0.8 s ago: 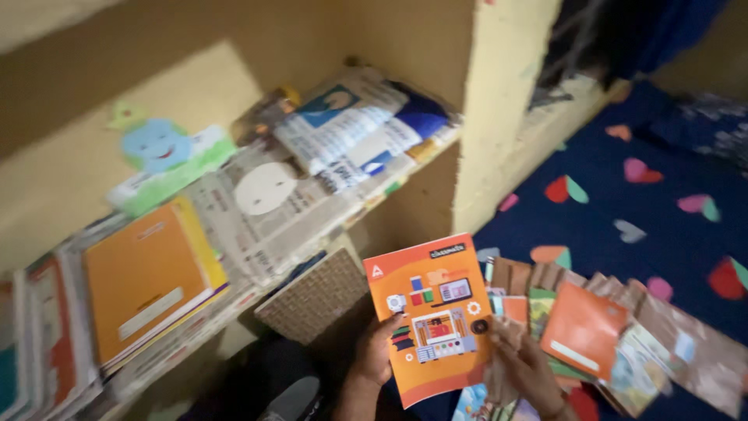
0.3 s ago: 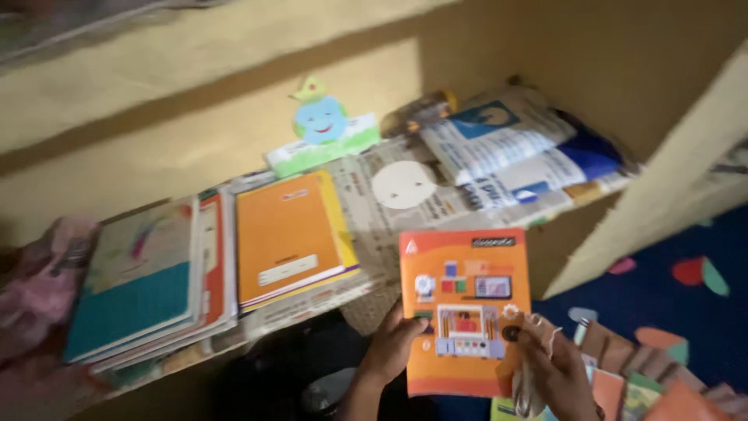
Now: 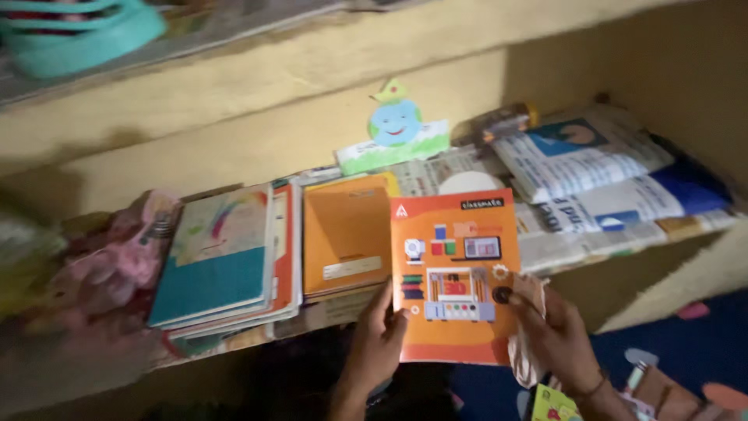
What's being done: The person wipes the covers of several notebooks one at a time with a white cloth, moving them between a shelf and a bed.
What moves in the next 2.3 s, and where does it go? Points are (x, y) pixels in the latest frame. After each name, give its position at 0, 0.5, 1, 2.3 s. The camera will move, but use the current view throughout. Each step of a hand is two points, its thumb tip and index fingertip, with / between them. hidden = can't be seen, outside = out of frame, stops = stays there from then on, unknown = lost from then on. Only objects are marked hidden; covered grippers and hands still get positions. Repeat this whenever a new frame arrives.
orange illustrated Classmate notebook: (455, 277) (351, 229) (342, 233) (342, 240)
white cloth: (526, 333) (421, 259) (408, 250) (419, 257)
left hand: (404, 311)/(397, 271) (306, 263)/(302, 235) (301, 267)/(305, 242) (302, 299)/(299, 275)
right hand: (515, 301)/(507, 285) (400, 231)/(400, 230) (389, 227)/(392, 225) (408, 249)/(408, 228)

